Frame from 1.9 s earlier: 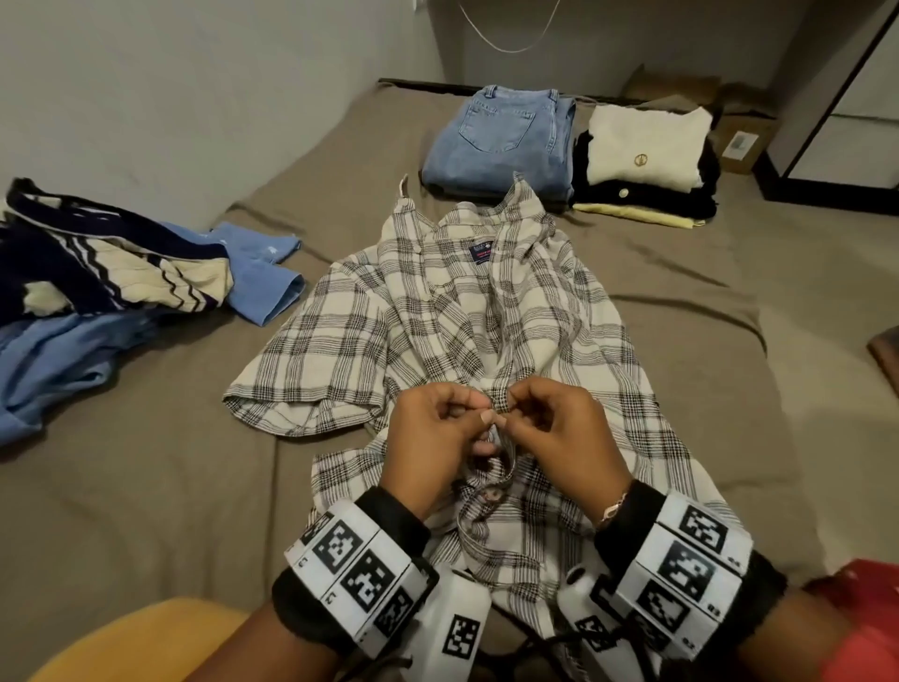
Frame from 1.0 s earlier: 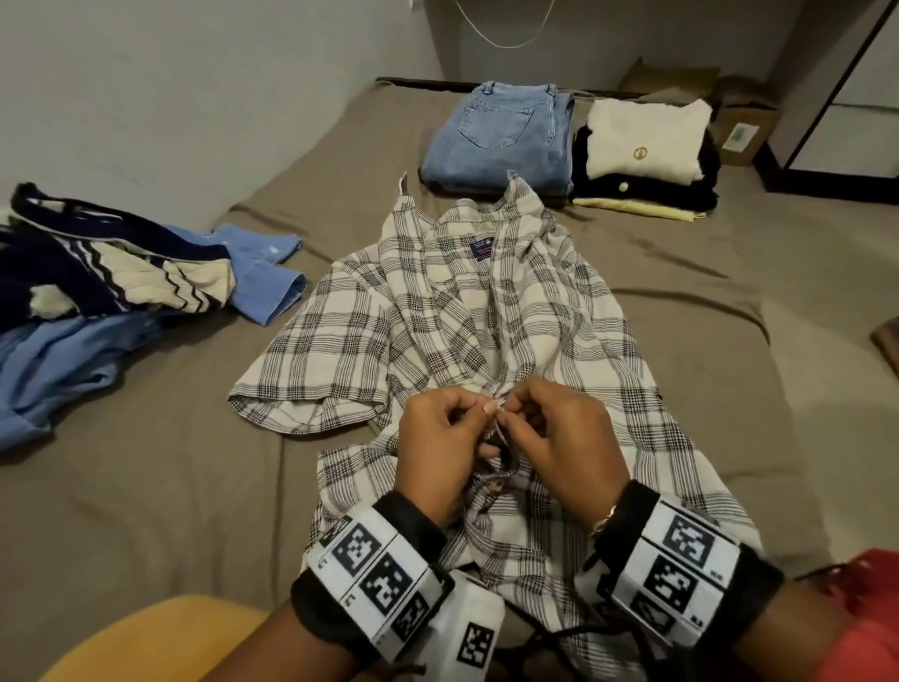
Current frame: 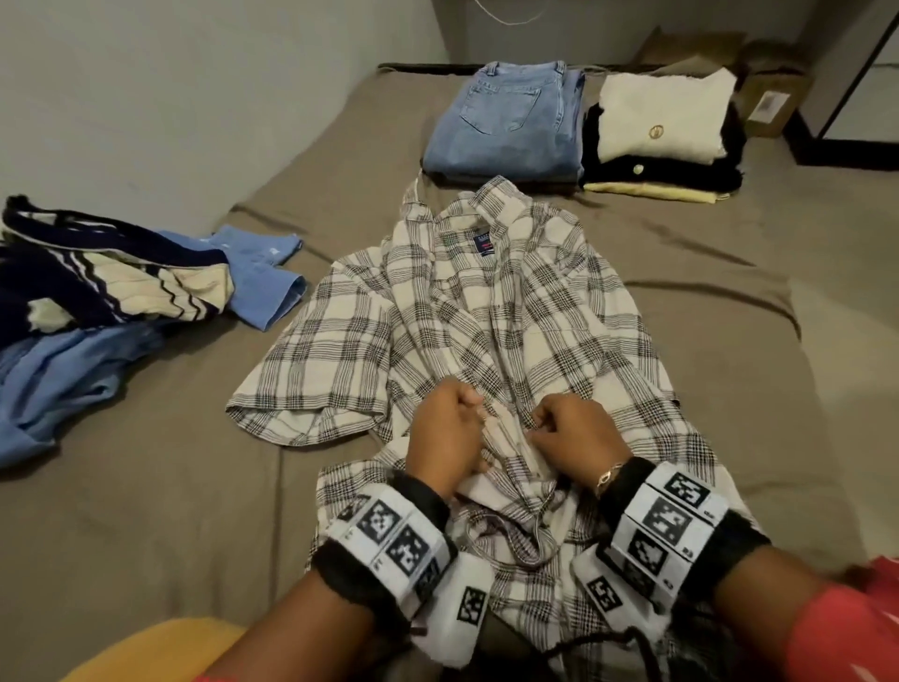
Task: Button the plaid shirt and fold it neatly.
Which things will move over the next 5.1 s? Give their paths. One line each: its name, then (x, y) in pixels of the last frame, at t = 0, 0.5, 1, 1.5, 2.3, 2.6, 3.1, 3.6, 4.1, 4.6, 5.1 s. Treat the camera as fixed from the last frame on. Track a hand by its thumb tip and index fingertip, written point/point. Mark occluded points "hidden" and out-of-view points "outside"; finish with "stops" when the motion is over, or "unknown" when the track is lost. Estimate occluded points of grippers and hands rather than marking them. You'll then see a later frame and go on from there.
white and black plaid shirt: (499, 387) (498, 377) (498, 375) (492, 373) (492, 377) (492, 384) (503, 375) (486, 383) (480, 386) (462, 380) (508, 408)
left hand: (477, 405)/(485, 410) (500, 404)/(501, 415) (506, 408)/(511, 407) (501, 398)/(505, 398) (503, 403)/(509, 406) (506, 431)/(511, 434) (492, 365)/(469, 399) (463, 384)/(459, 398) (451, 323)/(453, 319) (432, 348)/(408, 341) (501, 399)/(503, 384)
right hand: (526, 424)/(535, 428) (514, 403)/(532, 412) (516, 402)/(513, 394) (518, 401)/(511, 398) (512, 405)/(513, 409) (522, 421)/(523, 425) (505, 386)/(521, 396) (501, 373)/(505, 369) (520, 352)/(501, 354) (486, 340)/(491, 343) (523, 394)/(529, 390)

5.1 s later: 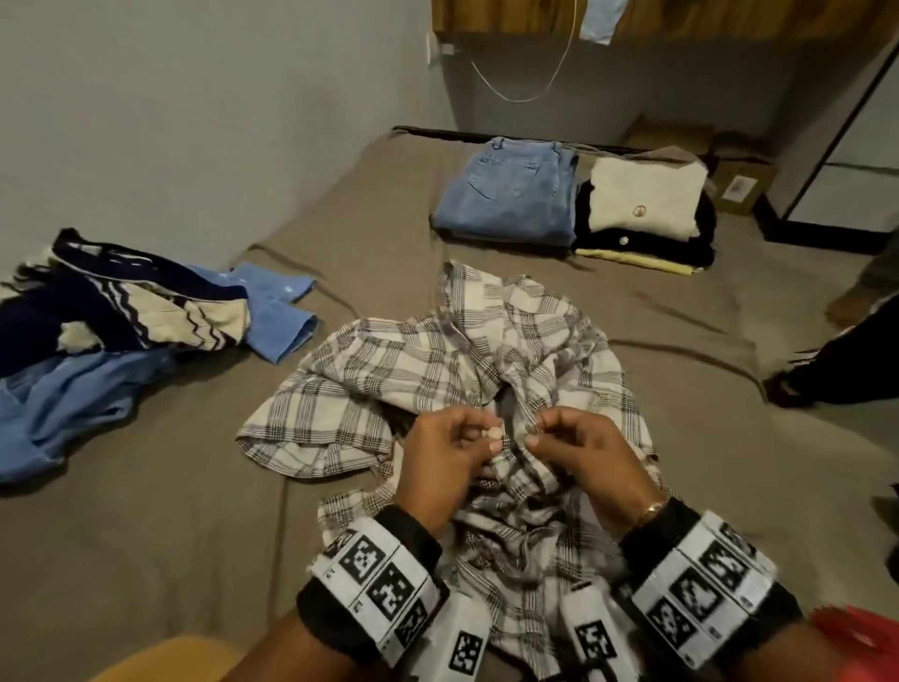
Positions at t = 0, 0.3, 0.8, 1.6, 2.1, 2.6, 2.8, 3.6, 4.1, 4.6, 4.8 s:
white and black plaid shirt: (506, 450) (504, 449) (490, 452) (493, 457) (478, 446) (505, 474) (500, 472) (486, 467) (485, 463) (481, 469) (479, 470)
left hand: (500, 442)/(503, 428) (505, 442)/(499, 437) (494, 444)/(486, 439) (494, 437)/(490, 429) (525, 499)/(537, 505) (500, 447)/(482, 453) (473, 423)/(459, 429) (488, 440)/(470, 435) (481, 422)/(461, 413) (493, 421)/(483, 438) (485, 424)/(483, 431)
right hand: (519, 438)/(525, 435) (506, 431)/(505, 420) (493, 440)/(493, 439) (500, 433)/(499, 444) (509, 417)/(508, 413) (533, 458)/(528, 428) (545, 423)/(538, 418) (484, 430)/(493, 422) (501, 427)/(489, 418) (493, 423)/(494, 430) (486, 428)/(493, 433)

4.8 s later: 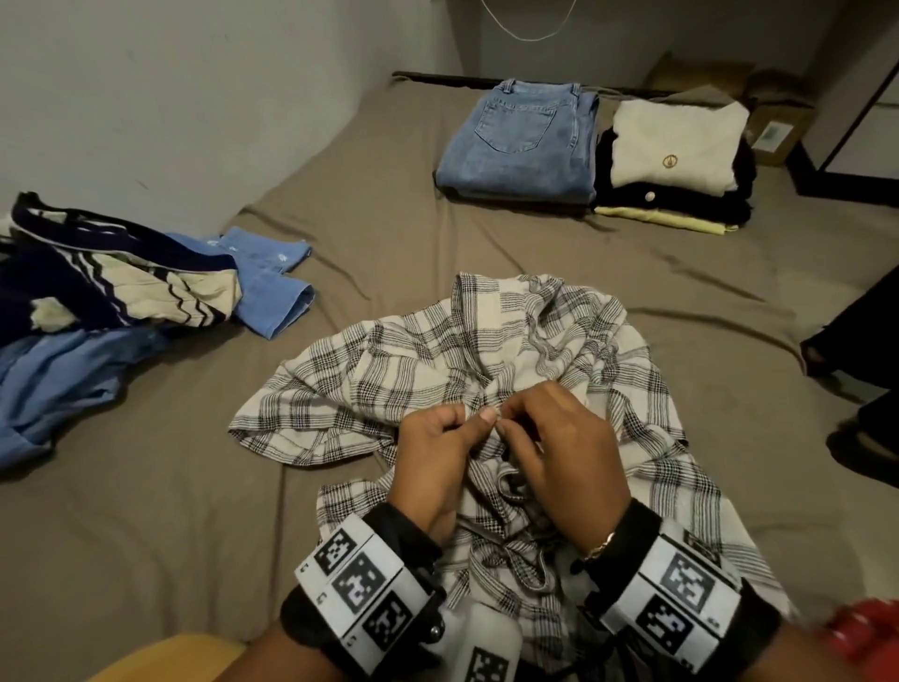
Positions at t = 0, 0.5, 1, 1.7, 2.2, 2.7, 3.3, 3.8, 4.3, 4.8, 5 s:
white and black plaid shirt: (492, 461) (503, 453) (478, 428) (499, 469) (503, 512) (540, 533) (532, 532) (526, 523) (510, 575) (485, 483) (477, 489)
left hand: (498, 409)/(496, 418) (504, 430)/(511, 442) (445, 332)/(448, 328) (507, 233)/(497, 278) (489, 305)/(465, 245) (425, 279)/(417, 280) (344, 312)/(374, 341) (316, 361)/(343, 289) (501, 304)/(516, 323) (128, 274)/(160, 283) (221, 324)/(187, 313)
right hand: (499, 415)/(507, 420) (519, 423)/(518, 431) (484, 328)/(498, 302) (528, 302)/(543, 269) (565, 243)/(563, 207) (607, 305)/(637, 325) (664, 345)/(654, 362) (678, 330)/(660, 271) (513, 385)/(491, 276) (585, 496)/(591, 410) (594, 423)/(593, 427)

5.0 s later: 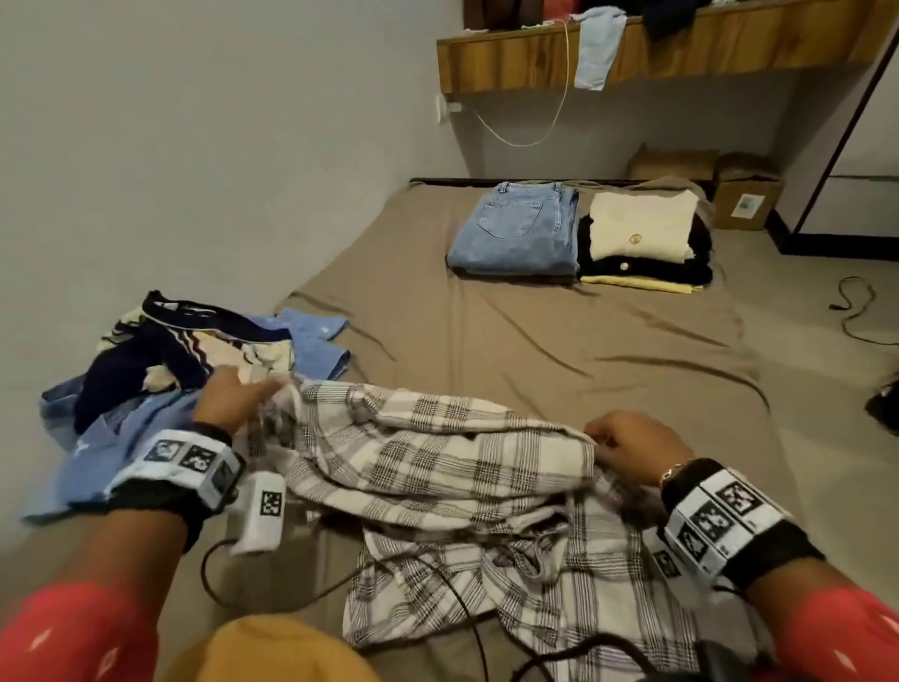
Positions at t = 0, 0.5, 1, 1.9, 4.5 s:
white and black plaid shirt: (485, 499) (502, 521) (435, 415) (463, 486) (482, 350)
left hand: (292, 376)/(266, 370) (463, 411)/(463, 404) (95, 250)/(129, 262) (351, 381)/(353, 379) (233, 413)/(248, 387)
right hand: (574, 442)/(575, 447) (589, 501)/(590, 459) (670, 300)/(636, 288) (663, 451)/(670, 445) (696, 468)/(687, 469)

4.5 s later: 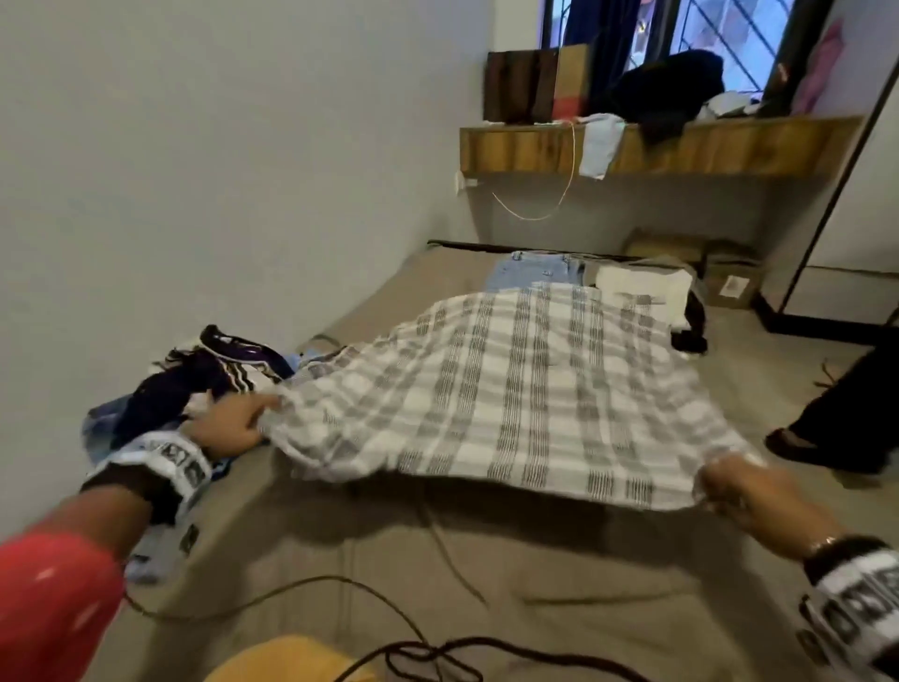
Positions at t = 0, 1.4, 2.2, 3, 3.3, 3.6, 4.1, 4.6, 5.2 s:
white and black plaid shirt: (513, 394) (498, 465) (494, 476) (491, 475) (504, 454) (510, 435) (511, 429) (496, 456) (508, 472)
left hand: (283, 436)/(294, 416) (279, 494)/(261, 476) (325, 448)/(341, 431) unknown
right hand: (703, 514)/(697, 511) (772, 636)/(770, 602) (629, 510)/(615, 465) (731, 436)/(742, 441) (682, 362)/(675, 362) (633, 366)/(633, 363) (642, 366)/(650, 359) (621, 475)/(611, 437) (692, 676)/(646, 599)

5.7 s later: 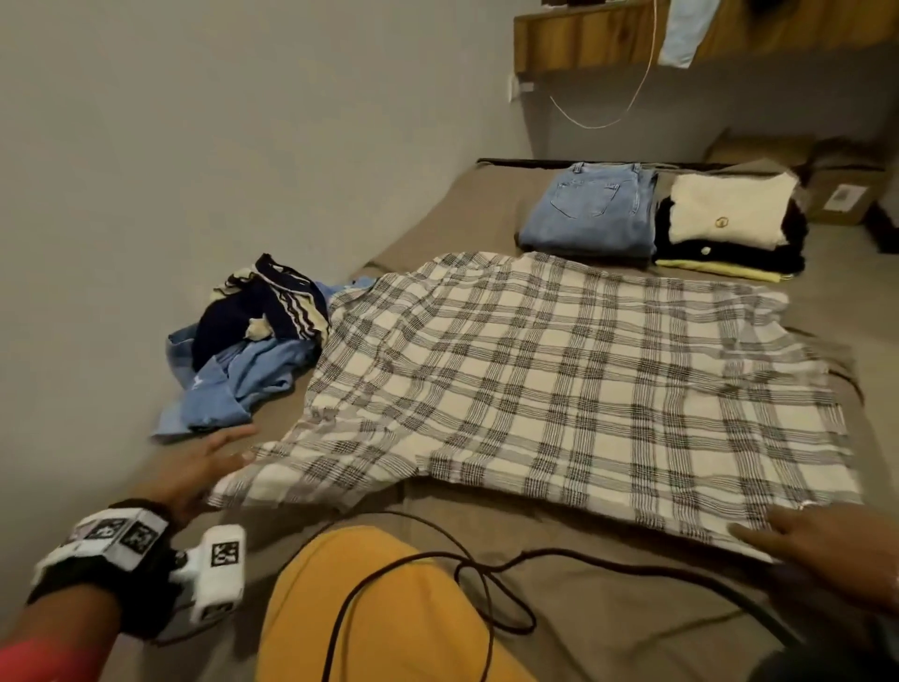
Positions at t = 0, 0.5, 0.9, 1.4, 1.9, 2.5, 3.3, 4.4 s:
white and black plaid shirt: (562, 394) (560, 398) (571, 366) (561, 366) (554, 382) (526, 353) (514, 347) (524, 353)
left hand: (254, 462)/(265, 443) (269, 389)/(285, 387) (392, 318)/(383, 307) (362, 417)/(378, 398) (378, 439)/(371, 412) (351, 382)/(360, 379) (388, 355)/(390, 346) (381, 361)/(386, 350)
right hand: (824, 580)/(759, 544) (804, 488)/(797, 490) (769, 419)/(780, 415) (758, 506)/(729, 460) (735, 504)/(733, 448) (437, 402)/(429, 396) (474, 362)/(478, 355) (468, 402)/(460, 396)

